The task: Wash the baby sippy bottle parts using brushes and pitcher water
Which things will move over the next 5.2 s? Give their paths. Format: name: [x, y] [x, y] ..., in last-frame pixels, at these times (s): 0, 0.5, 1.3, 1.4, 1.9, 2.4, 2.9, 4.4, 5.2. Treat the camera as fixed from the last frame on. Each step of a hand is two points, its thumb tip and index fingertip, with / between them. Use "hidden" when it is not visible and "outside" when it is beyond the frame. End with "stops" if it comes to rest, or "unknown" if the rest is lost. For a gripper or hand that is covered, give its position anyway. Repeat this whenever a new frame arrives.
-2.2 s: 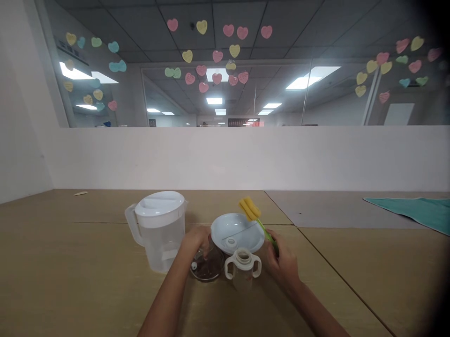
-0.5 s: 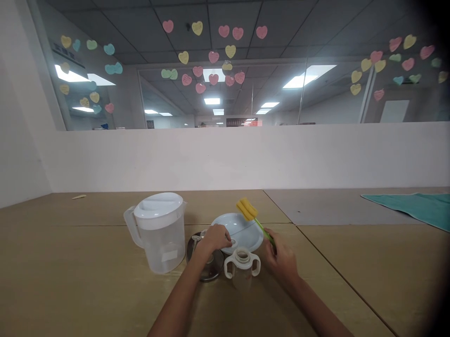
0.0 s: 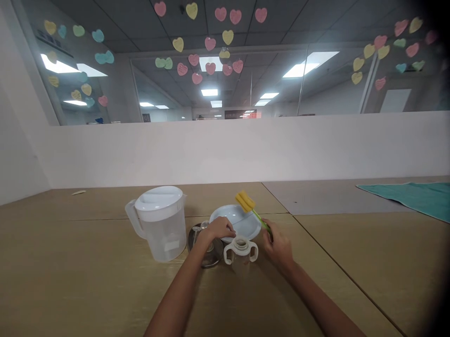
yellow sponge brush with green handle: [254, 211] [259, 210] [255, 220] [256, 220] [256, 214] [264, 208] [259, 213] [253, 211] [252, 213]
white bottle collar ring: [231, 231] [232, 197] [241, 211] [244, 209] [242, 204] [232, 204] [234, 206] [236, 203] [209, 231]
left hand: [234, 234]/[235, 233] [232, 196]/[235, 203] [244, 209]/[242, 208] [245, 215]/[244, 206] [241, 211]/[243, 198] [233, 210]/[236, 192] [238, 214]/[235, 187] [239, 210]/[240, 195] [211, 235]/[210, 230]
right hand: [266, 230]/[262, 220] [270, 230]/[265, 220] [274, 236]/[265, 226] [274, 235]/[266, 225] [274, 229]/[266, 220] [279, 227]/[272, 217] [275, 230]/[268, 220] [269, 229]/[261, 219] [269, 230]/[261, 221]

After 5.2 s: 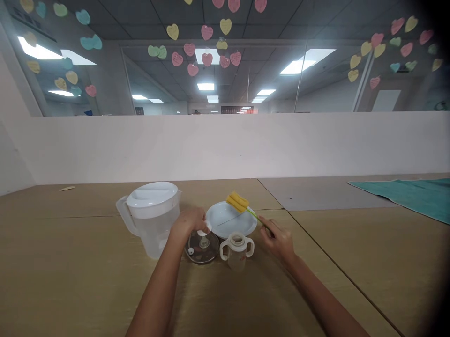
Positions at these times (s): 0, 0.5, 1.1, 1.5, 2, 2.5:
yellow sponge brush with green handle: [248, 210] [248, 210] [257, 202] [272, 191] [245, 210] [241, 217]
white bottle collar ring: [205, 228] [204, 232] [204, 238] stops
clear sippy bottle with white handles: [237, 252] [237, 252] [237, 253] [233, 211] [219, 199] [223, 202]
right hand: [265, 227]/[257, 218] [265, 226]/[258, 217] [272, 222]/[266, 212] [279, 215]/[279, 204] [265, 231]/[258, 221] [262, 232]/[252, 224]

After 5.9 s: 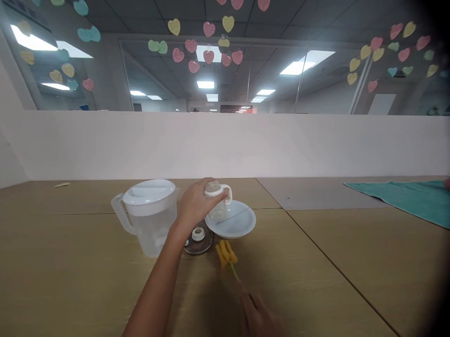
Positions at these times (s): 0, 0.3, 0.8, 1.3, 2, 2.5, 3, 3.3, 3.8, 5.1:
yellow sponge brush with green handle: [231, 264] [229, 259] [275, 266] [263, 233] [275, 250] [254, 255] [239, 254] [229, 253] [242, 257] hidden
left hand: [225, 192]/[217, 181] [224, 189]/[216, 179] [226, 190]/[217, 180] [225, 190]/[217, 180] [226, 192]/[218, 182] [225, 194]/[218, 182] [226, 195]/[218, 184] [226, 195]/[218, 185] [226, 197]/[218, 186] [231, 203]/[225, 192]
right hand: [245, 304]/[228, 283] [248, 293]/[231, 272] [295, 297]/[276, 281] [273, 239]/[267, 245] [298, 273]/[283, 264] [270, 289]/[256, 276] unknown

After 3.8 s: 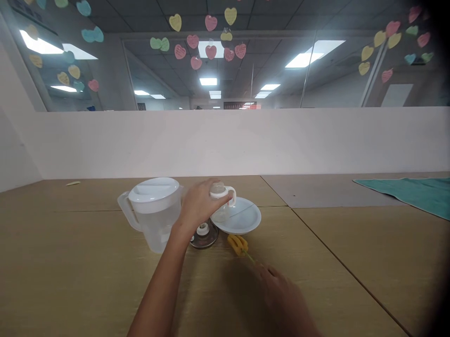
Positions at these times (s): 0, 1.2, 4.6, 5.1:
yellow sponge brush with green handle: [247, 254] hidden [297, 283] [297, 247]
clear sippy bottle with white handles: [221, 201] [225, 205] [230, 216] [230, 216]
left hand: [230, 194]/[222, 183] [235, 200]/[229, 189] [244, 212]/[238, 201] [244, 212]/[237, 199]

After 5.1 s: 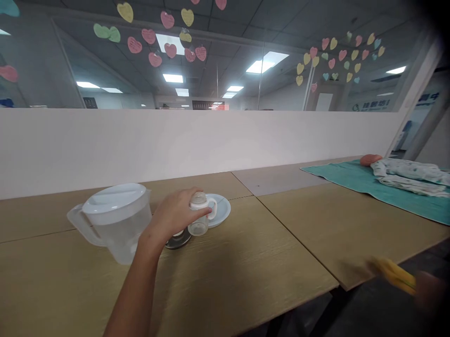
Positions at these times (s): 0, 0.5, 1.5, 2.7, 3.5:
yellow sponge brush with green handle: [257, 229] [255, 203] [232, 210] [225, 200] [225, 200]
clear sippy bottle with white handles: [200, 213] [189, 217] [207, 249] [204, 252] [204, 252]
pale blue-white bowl: [214, 210] [214, 210] [214, 210] [205, 213] [207, 213]
left hand: [210, 207]/[205, 197] [198, 217]/[198, 200] [214, 255]/[216, 232] [173, 233]/[179, 230] [180, 215]/[181, 219]

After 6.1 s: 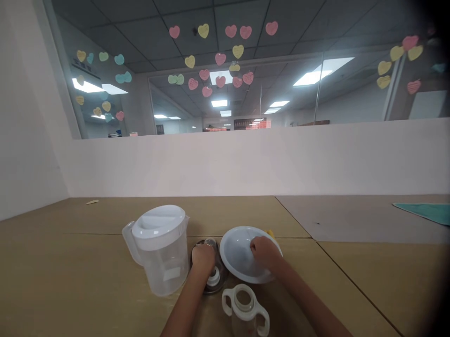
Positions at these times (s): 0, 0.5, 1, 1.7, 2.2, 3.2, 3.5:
thin wire straw brush: [247, 249] [249, 238] [259, 231] [267, 218] [269, 218] [262, 205] [271, 203]
clear nipple with straw attachment: [206, 245] [205, 245] [217, 239] [241, 228] [240, 228] [247, 230] [252, 234]
right hand: [255, 246]/[252, 249] [253, 236]/[248, 233] [259, 230]/[253, 230] [257, 225]/[257, 224] [259, 223]/[260, 224] [258, 214]/[258, 217] [264, 213]/[266, 217]

